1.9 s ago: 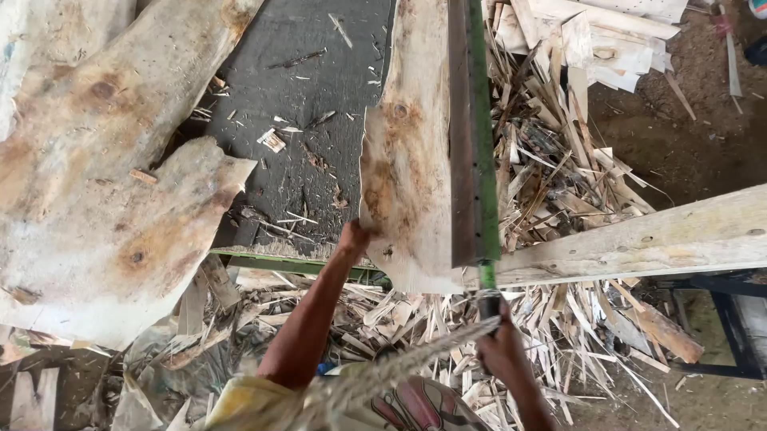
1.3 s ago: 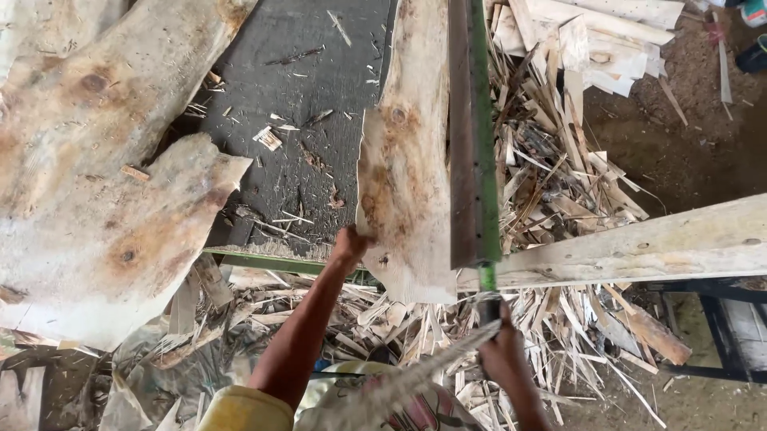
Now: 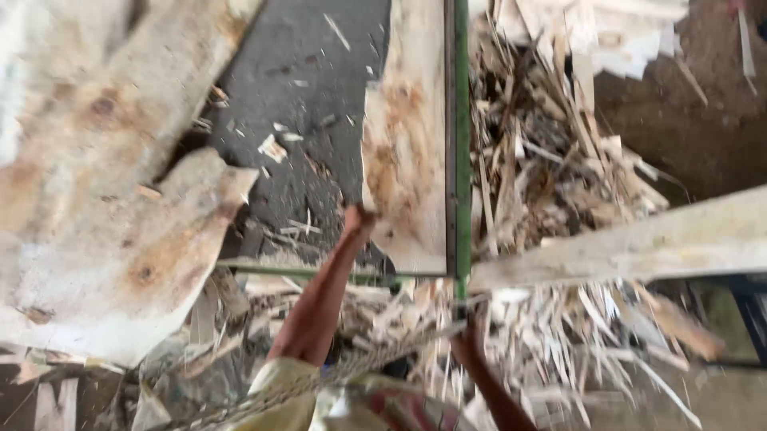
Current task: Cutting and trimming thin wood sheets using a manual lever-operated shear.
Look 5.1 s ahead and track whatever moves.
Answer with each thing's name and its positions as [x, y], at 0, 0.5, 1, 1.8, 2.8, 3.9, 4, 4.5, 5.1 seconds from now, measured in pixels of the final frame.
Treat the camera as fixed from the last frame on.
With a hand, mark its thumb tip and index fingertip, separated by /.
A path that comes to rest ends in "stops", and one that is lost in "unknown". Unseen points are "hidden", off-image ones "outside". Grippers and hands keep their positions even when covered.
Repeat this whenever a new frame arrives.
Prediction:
green shear lever with blade: [458, 156] [484, 146] [492, 142] [493, 142] [477, 146] [480, 153] [478, 153] [476, 156] [472, 157]
long narrow veneer strip: [410, 141] [386, 149] [387, 141] [417, 141] [422, 145] stops
left hand: [381, 224]/[366, 213] [345, 250]/[335, 237] [398, 268]/[391, 234] [372, 252]/[363, 221] [397, 253]/[382, 217] [403, 247]/[384, 214] [404, 248]/[385, 214] stops
right hand: [454, 328]/[464, 311] [491, 327]/[500, 310] [482, 318]/[495, 308] [487, 323]/[496, 306] [484, 325]/[497, 300] [488, 322]/[496, 305] [485, 322]/[493, 304] [477, 319]/[486, 307] [479, 319]/[486, 304]

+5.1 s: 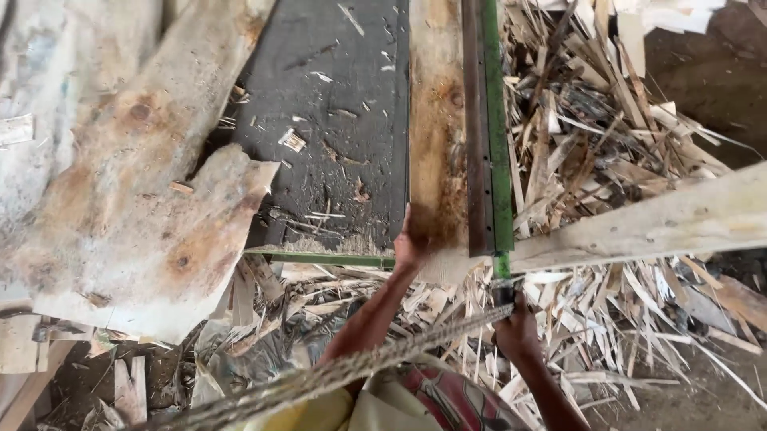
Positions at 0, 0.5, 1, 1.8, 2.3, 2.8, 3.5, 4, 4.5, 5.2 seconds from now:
green shear lever with blade: [488, 144] [493, 140] [500, 132] [492, 142] [484, 151] [476, 146] [492, 131] [488, 127] [490, 117] [489, 129]
long narrow veneer strip: [437, 138] [439, 127] [440, 123] [438, 117] [435, 128] [430, 121] [399, 134] [362, 145] [350, 136] [260, 184]
left hand: [426, 235]/[405, 203] [424, 217]/[408, 187] [423, 214]/[405, 183] [425, 209]/[407, 178] [431, 210]/[405, 181] [417, 208]/[402, 181] [351, 255]/[343, 226] [349, 228]/[361, 229] [322, 209]/[330, 205] [237, 221]/[233, 224]
right hand: [498, 311]/[506, 296] [502, 307]/[517, 295] [512, 299]/[528, 291] [495, 312]/[512, 309] [485, 311]/[500, 300] [479, 312]/[495, 279] [490, 312]/[506, 312] [492, 309]/[509, 308] [495, 311]/[512, 313] [494, 313]/[507, 315]

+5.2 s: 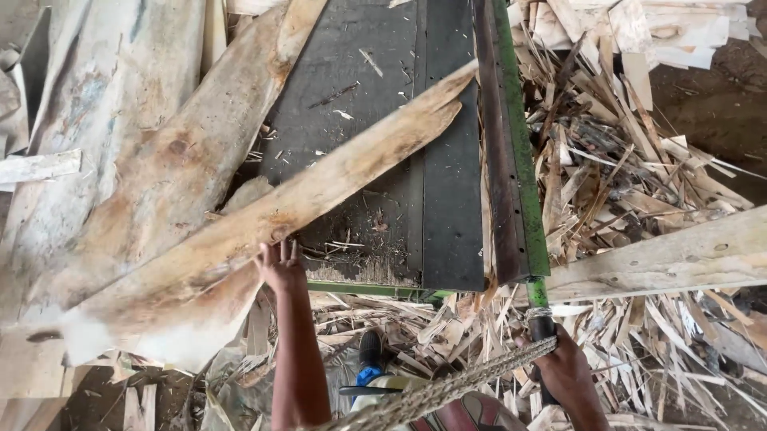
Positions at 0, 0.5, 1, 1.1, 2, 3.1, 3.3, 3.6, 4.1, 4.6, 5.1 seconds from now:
green shear lever with blade: [508, 156] [506, 164] [510, 177] [507, 180] [505, 194] [517, 184] [511, 186] [506, 180] [517, 174] stops
long narrow veneer strip: [282, 210] [281, 203] [268, 207] [277, 210] [271, 202] [258, 210] [293, 213] [287, 204] [316, 245] [404, 182] [438, 176]
left hand: [260, 246]/[254, 248] [286, 216]/[285, 218] [275, 227]/[276, 227] [312, 230]/[306, 232] [323, 216]/[300, 218] [315, 234]/[307, 228] [305, 245]/[304, 237] [321, 291]/[323, 288] [360, 297]/[355, 290] [445, 270]/[415, 242] [428, 293]/[408, 270]
right hand: [520, 338]/[532, 340] [522, 340]/[540, 340] [521, 336]/[534, 326] [517, 337]/[532, 326] [512, 343]/[529, 331] [531, 338]/[543, 339] [533, 332]/[538, 328] [560, 350]/[537, 330] [429, 384]/[437, 336] [444, 351]/[440, 350] [476, 349]/[469, 355]

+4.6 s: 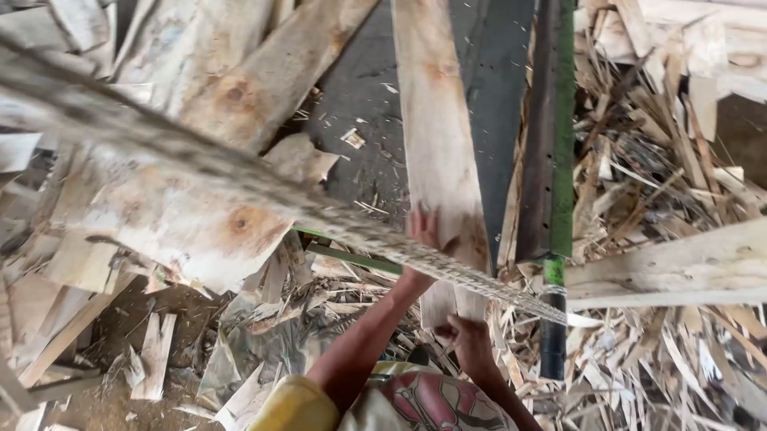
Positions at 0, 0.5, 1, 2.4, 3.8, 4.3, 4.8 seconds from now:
green shear lever with blade: [550, 150] [550, 150] [557, 140] [538, 163] [537, 159] [546, 148] [549, 170]
long narrow veneer strip: [441, 156] [474, 160] [494, 139] [492, 151] [498, 144] [494, 130] [492, 150]
left hand: [466, 240]/[442, 211] [445, 267]/[429, 243] [466, 245]/[452, 210] [467, 224]/[455, 193] [564, 290]/[572, 289] [479, 233]/[449, 203] [466, 223]/[450, 210]
right hand: [450, 321]/[447, 321] [481, 325]/[474, 332] [539, 318]/[544, 305] [523, 310]/[536, 296] [517, 325]/[514, 320] [530, 311]/[532, 307] [540, 300]/[537, 296]

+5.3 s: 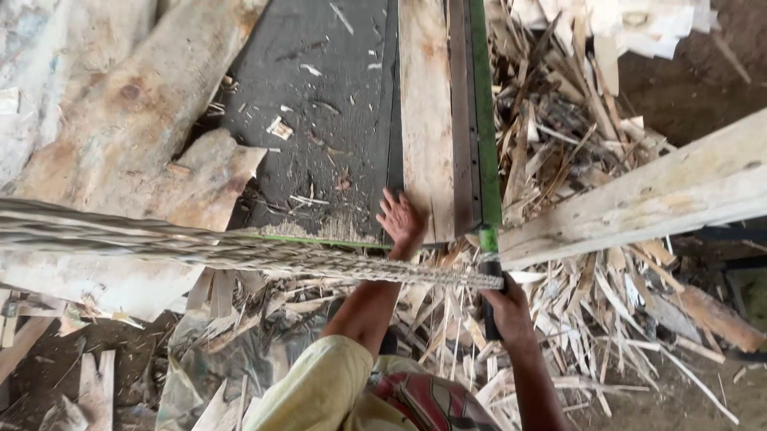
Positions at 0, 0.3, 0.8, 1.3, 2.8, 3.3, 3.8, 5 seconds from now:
green shear lever with blade: [475, 132] [476, 117] [364, 144] stops
long narrow veneer strip: [427, 120] [426, 105] [386, 166] [383, 186] outside outside outside hidden
large knotted veneer sheet: [127, 120] [127, 120] [127, 120] [127, 120] [127, 120] [127, 120] [153, 146] [272, 182]
left hand: [423, 211]/[398, 191] [413, 210]/[402, 196] [359, 278]/[357, 263] [375, 289]/[375, 289] [91, 277]/[102, 267] outside [78, 290]/[60, 288] [285, 220]/[284, 196]
right hand: [484, 285]/[480, 281] [482, 286]/[480, 281] [467, 310]/[461, 296] [433, 295]/[425, 296] [249, 267]/[244, 252] [42, 315]/[36, 302] [211, 310]/[214, 313] [355, 281]/[373, 281]

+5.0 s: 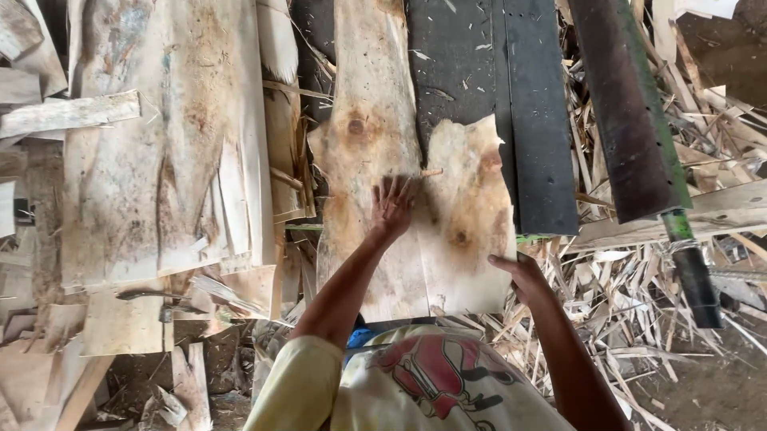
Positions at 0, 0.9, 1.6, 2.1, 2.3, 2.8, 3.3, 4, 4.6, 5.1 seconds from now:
large knotted veneer sheet: [372, 162] [366, 149] [377, 146] [378, 147] [375, 148] [336, 153] [307, 189] [326, 181] [336, 158] [329, 161]
short knotted veneer piece: [467, 215] [461, 193] [492, 238] [240, 126] stops
pale tapered veneer offcut: hidden hidden hidden hidden hidden hidden hidden [410, 19] [438, 36] [517, 3]
left hand: [412, 200]/[408, 175] [415, 180]/[415, 166] [362, 294]/[333, 268] [332, 287]/[334, 283] [329, 283]/[325, 278] [233, 288]/[233, 284] [354, 202]/[336, 178] [377, 163]/[348, 149] [378, 171]/[350, 157] [379, 167]/[352, 152]
right hand: [494, 256]/[499, 255] [481, 274]/[498, 290] [487, 293]/[489, 290] [354, 205]/[373, 163] [425, 242]/[453, 222] [378, 281]/[373, 281] [396, 222]/[405, 208] [386, 106]/[383, 84] [415, 99]/[446, 80] [508, 62]/[518, 57]

